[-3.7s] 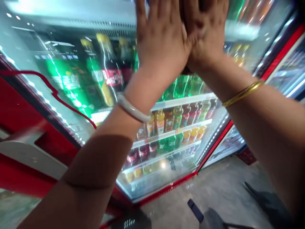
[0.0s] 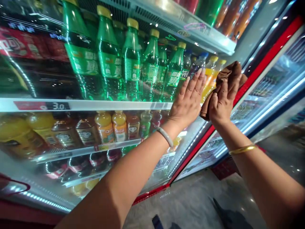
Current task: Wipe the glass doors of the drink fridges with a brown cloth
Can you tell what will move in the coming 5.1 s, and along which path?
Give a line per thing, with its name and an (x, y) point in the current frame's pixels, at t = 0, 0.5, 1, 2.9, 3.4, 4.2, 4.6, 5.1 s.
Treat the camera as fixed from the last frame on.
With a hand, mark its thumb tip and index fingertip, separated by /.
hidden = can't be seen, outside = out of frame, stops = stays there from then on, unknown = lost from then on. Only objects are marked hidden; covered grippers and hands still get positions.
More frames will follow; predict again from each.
brown cloth: (225, 86) (208, 104) (220, 92) (209, 103) (210, 93) (205, 117) (212, 123) (206, 129)
left hand: (200, 103)/(208, 76) (204, 100)/(206, 81) (206, 103)/(211, 75) (205, 102)/(207, 79) (203, 104)/(207, 79) (198, 126)/(199, 113) (193, 135)/(196, 125) (194, 135)/(195, 125)
right hand: (211, 96)/(222, 81) (211, 95)/(226, 79) (211, 101)/(229, 86) (190, 114)/(199, 100) (197, 107)/(198, 95) (197, 123)/(202, 117) (203, 127)/(204, 122) (198, 131)/(200, 125)

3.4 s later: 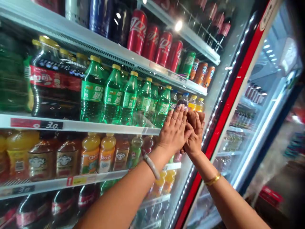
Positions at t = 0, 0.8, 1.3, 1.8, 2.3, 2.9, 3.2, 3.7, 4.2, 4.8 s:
brown cloth: (194, 121) (195, 143) (204, 151) (200, 158) (191, 163) (181, 163) (181, 160) (178, 159) (175, 151) (173, 160)
left hand: (190, 130)/(188, 109) (190, 154)/(188, 139) (188, 165)/(188, 153) (189, 165)/(187, 153) (199, 176)/(198, 159) (182, 163)/(190, 154) (188, 160)/(193, 150) (182, 157)/(191, 149) (179, 154)/(187, 144) (176, 160)/(185, 150)
right hand: (186, 133)/(184, 122) (189, 151)/(192, 143) (196, 156)/(196, 149) (192, 161)/(193, 154) unknown

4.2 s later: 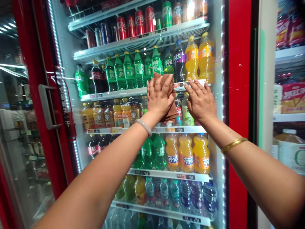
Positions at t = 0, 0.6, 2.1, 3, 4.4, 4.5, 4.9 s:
brown cloth: (165, 94) (168, 106) (145, 108) (140, 108) (109, 102) (119, 105) (119, 107)
left hand: (174, 99)/(176, 82) (172, 106)/(177, 90) (149, 110)/(153, 95) (141, 110)/(145, 96) (114, 100)/(110, 86) (118, 102)/(114, 88) (120, 108)/(120, 94)
right hand: (187, 100)/(183, 84) (187, 101)/(183, 85) (159, 104)/(154, 88) (148, 106)/(147, 91) (128, 107)/(126, 93) (128, 108)/(126, 93) (123, 105)/(122, 91)

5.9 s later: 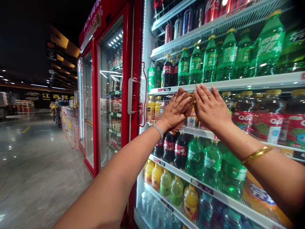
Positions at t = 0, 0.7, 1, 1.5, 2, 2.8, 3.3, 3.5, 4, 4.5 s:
brown cloth: (182, 108) (162, 108) (153, 111) (171, 122) (176, 120) (220, 137) (250, 136) (256, 140) (261, 140) (281, 149)
left hand: (184, 112)/(190, 97) (163, 110)/(163, 98) (157, 112)/(152, 101) (172, 123)/(168, 110) (179, 124)/(181, 108) (222, 129)/(223, 112) (230, 122)/(228, 107) (240, 131)/(234, 111) (240, 130)/(237, 112) (251, 138)/(259, 118)
right hand: (196, 104)/(193, 90) (177, 109)/(174, 94) (178, 109)/(174, 93) (177, 109)/(173, 94) (190, 125)/(182, 113) (235, 138)/(242, 115) (260, 138)/(245, 122) (248, 136)/(240, 121) (260, 138)/(255, 122) (278, 136)/(273, 127)

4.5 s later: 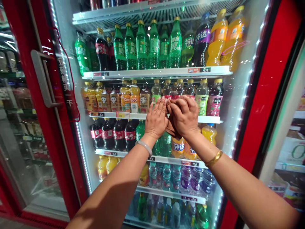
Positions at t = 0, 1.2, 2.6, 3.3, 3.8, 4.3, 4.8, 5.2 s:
brown cloth: (175, 118) (192, 122) (223, 129) (236, 122) (236, 128) (239, 127) (240, 139) (242, 145)
left hand: (166, 115)/(167, 100) (165, 115)/(168, 100) (167, 118)/(167, 102) (233, 153)/(235, 123) unknown
right hand: (175, 110)/(172, 105) (187, 113)/(184, 109) (220, 122)/(212, 118) (237, 118)/(229, 110) (240, 117)/(231, 112) (244, 117)/(232, 113) (240, 132)/(233, 124) (242, 138)/(238, 129)

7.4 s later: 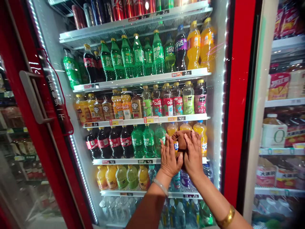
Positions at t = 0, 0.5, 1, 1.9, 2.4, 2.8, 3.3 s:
brown cloth: (183, 142) (191, 153) (184, 149) (184, 171) (173, 170) (172, 142) (172, 139)
left hand: (180, 155)/(172, 141) (183, 153)/(188, 137) (174, 156)/(184, 142) (178, 178)/(183, 164) (176, 176)/(185, 162) (168, 151)/(175, 136) (170, 149)/(175, 135)
right hand: (186, 148)/(186, 136) (196, 143)/(192, 130) (189, 146)/(186, 135) (193, 176)/(192, 158) (193, 167)/(189, 152) (187, 143)/(187, 132) (187, 146)/(188, 135)

